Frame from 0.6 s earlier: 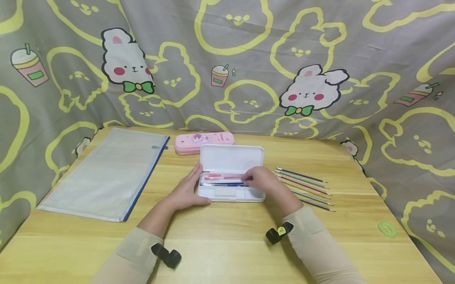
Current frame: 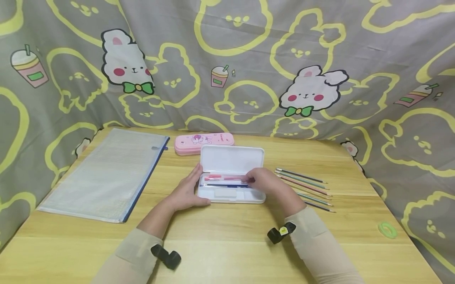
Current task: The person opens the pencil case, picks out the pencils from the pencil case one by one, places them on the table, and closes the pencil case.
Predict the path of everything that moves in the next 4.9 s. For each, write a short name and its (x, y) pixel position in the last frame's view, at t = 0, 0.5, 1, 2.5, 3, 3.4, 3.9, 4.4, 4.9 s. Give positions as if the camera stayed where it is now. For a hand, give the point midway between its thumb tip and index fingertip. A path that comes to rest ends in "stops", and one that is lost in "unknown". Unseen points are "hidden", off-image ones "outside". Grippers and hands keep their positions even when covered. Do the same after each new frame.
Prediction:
dark blue pencil: (228, 185) (228, 182) (232, 179) (302, 203) (302, 207) stops
right hand: (246, 184) (245, 184) (251, 182) (324, 213) (325, 217) (325, 217) (317, 206) (284, 173) (264, 149)

